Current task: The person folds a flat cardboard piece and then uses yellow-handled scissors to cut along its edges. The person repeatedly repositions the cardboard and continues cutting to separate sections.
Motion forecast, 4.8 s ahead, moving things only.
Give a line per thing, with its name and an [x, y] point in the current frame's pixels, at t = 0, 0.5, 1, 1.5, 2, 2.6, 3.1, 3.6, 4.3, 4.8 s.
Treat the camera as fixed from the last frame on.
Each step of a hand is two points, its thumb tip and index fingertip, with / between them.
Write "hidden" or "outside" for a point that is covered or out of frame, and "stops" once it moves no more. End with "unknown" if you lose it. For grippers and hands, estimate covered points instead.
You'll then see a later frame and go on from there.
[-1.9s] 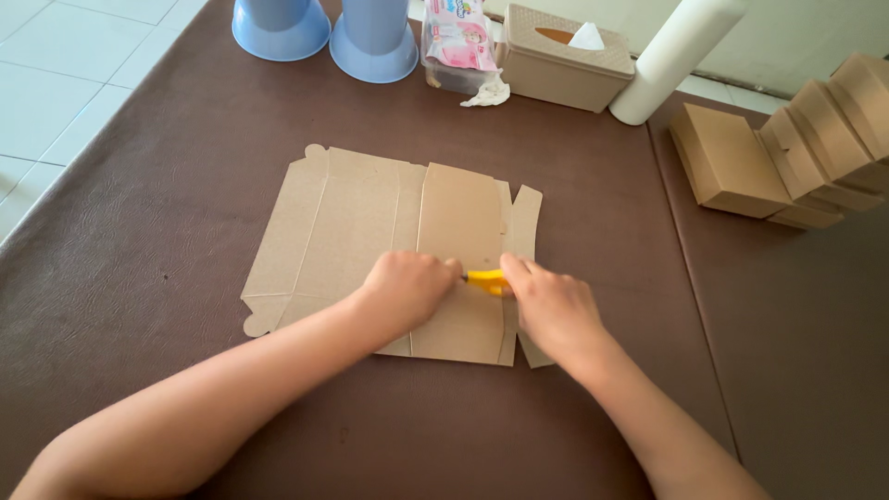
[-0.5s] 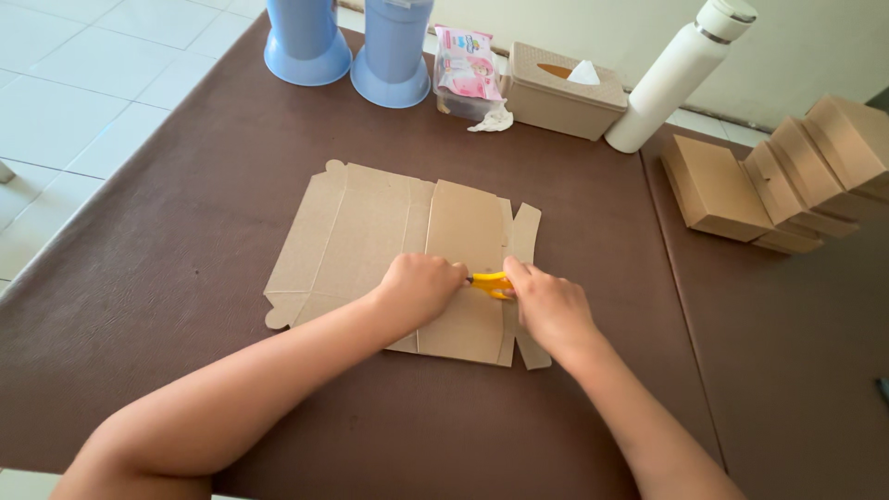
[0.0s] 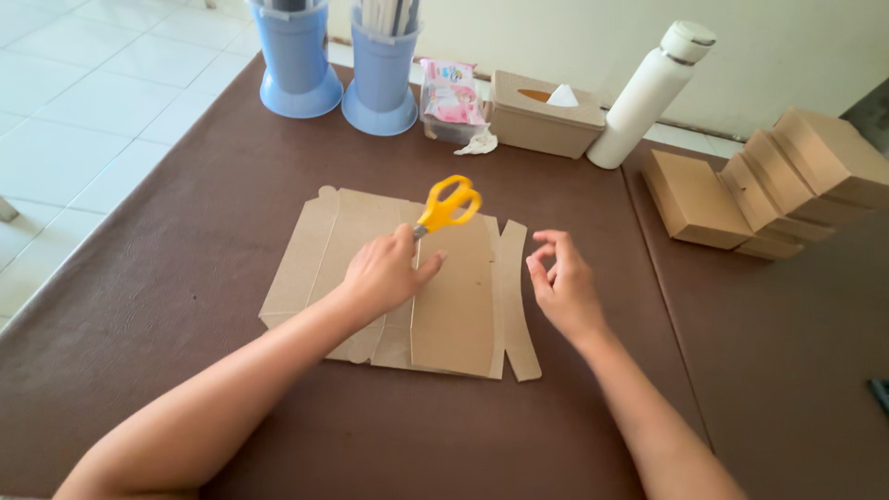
yellow-handled scissors: [432, 219] [435, 211] [424, 212] [351, 143] [343, 158] [452, 234] [445, 229] [481, 215] stops
flat cardboard box blank: [396, 285] [398, 283] [495, 302] [402, 299] [411, 278] [413, 272] [408, 276] stops
left hand: [438, 260]/[403, 257] [441, 269]/[423, 256] [415, 226]/[395, 217] [341, 217]/[333, 186] [347, 222]/[324, 184] [443, 317]/[425, 251] [439, 294]/[421, 245] [454, 218]/[463, 211] stops
right hand: [528, 262]/[538, 238] [539, 260]/[545, 245] [618, 226]/[551, 244] [518, 290]/[526, 265] [509, 297]/[529, 271] [500, 294]/[522, 254] [474, 320]/[469, 273] [466, 324]/[474, 273] [503, 228]/[507, 213] [517, 228]/[500, 209]

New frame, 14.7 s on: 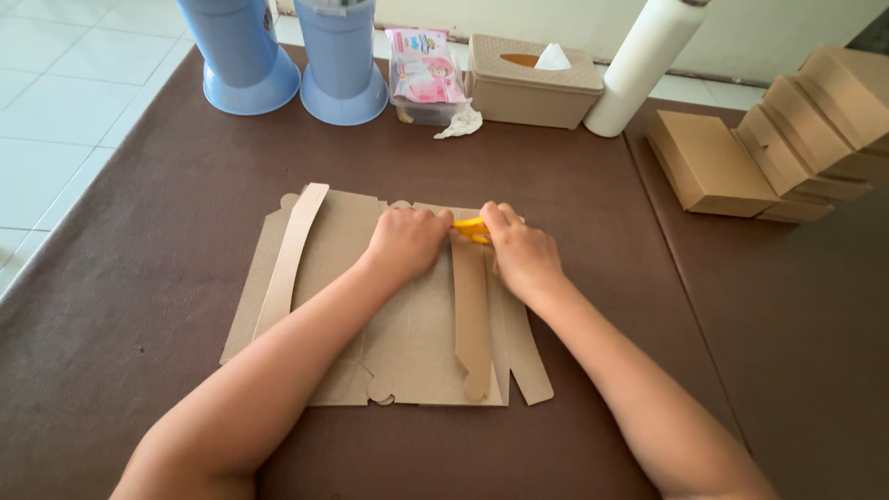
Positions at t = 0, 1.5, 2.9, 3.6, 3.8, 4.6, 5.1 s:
left hand: [437, 234]/[435, 227] [438, 238]/[435, 231] [435, 240]/[434, 234] [444, 247]/[435, 241] stops
right hand: [503, 248]/[492, 221] [504, 245]/[493, 225] [504, 256]/[492, 225] [507, 255]/[494, 233] [505, 247]/[494, 233] [507, 251]/[496, 238] [507, 253]/[497, 239]

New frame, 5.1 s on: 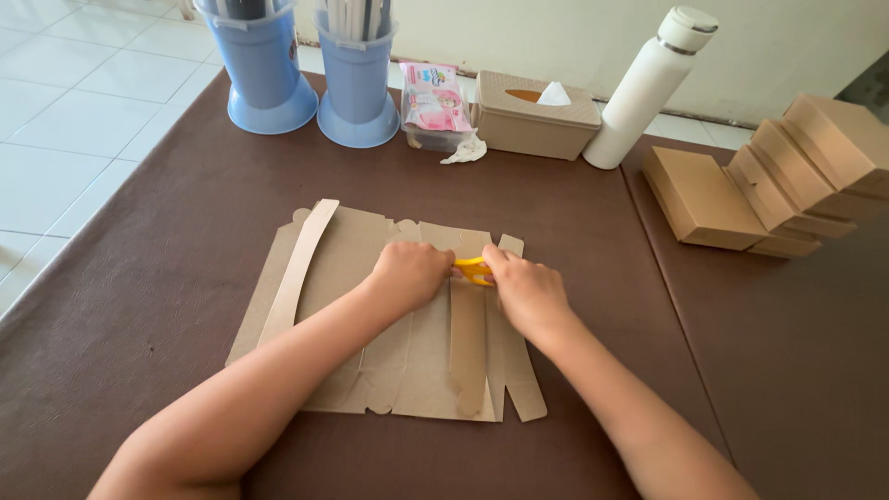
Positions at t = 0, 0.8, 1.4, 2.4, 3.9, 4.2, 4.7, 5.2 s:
yellow-handled scissors: [464, 267] [464, 272] [464, 270] [465, 277] [464, 277] [463, 283] [462, 286] [463, 290]
left hand: [448, 271]/[436, 267] [451, 278]/[436, 275] [446, 277]/[437, 273] [449, 287]/[435, 284] [447, 286]/[437, 283] [450, 290]/[436, 287] [450, 294]/[436, 292] [448, 298]/[435, 296]
right hand: [505, 277]/[495, 264] [505, 286]/[496, 272] [503, 277]/[496, 269] [502, 285]/[498, 278] [501, 287]/[498, 278] [504, 293]/[499, 283] [505, 294]/[496, 285] [505, 298]/[499, 292]

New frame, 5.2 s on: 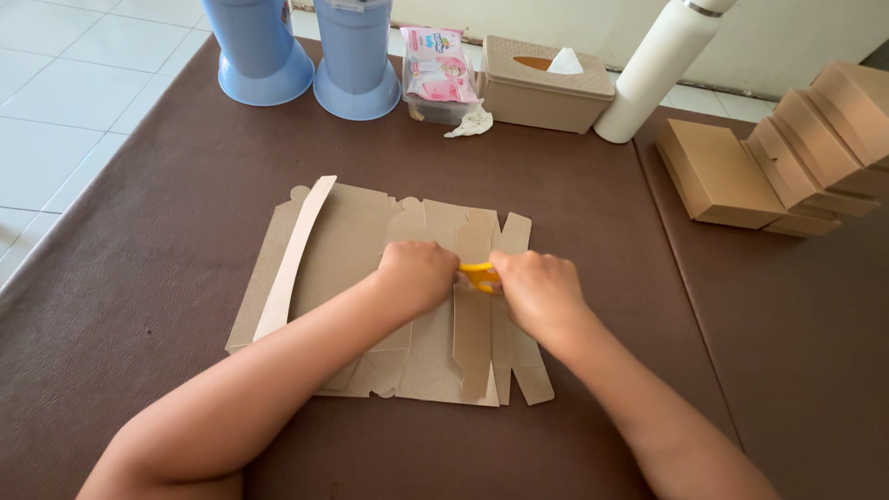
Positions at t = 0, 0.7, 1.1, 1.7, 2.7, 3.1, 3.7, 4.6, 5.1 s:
yellow-handled scissors: [469, 274] [469, 287] [466, 290] [463, 287] [462, 290] [463, 298] [463, 290] [463, 301] [461, 308]
left hand: [454, 281]/[440, 278] [465, 298]/[442, 289] [441, 290]/[440, 279] [431, 294]/[433, 284] [427, 297]/[433, 286] [424, 307]/[433, 293] [428, 300]/[435, 290] [426, 308]/[436, 299] [423, 316]/[433, 308]
right hand: [514, 283]/[508, 277] [513, 296]/[500, 281] [510, 308]/[484, 281] [515, 307]/[484, 280] [513, 305]/[492, 284] [517, 312]/[495, 290] [512, 302]/[494, 284] [514, 317]/[495, 296] [513, 321]/[493, 302]

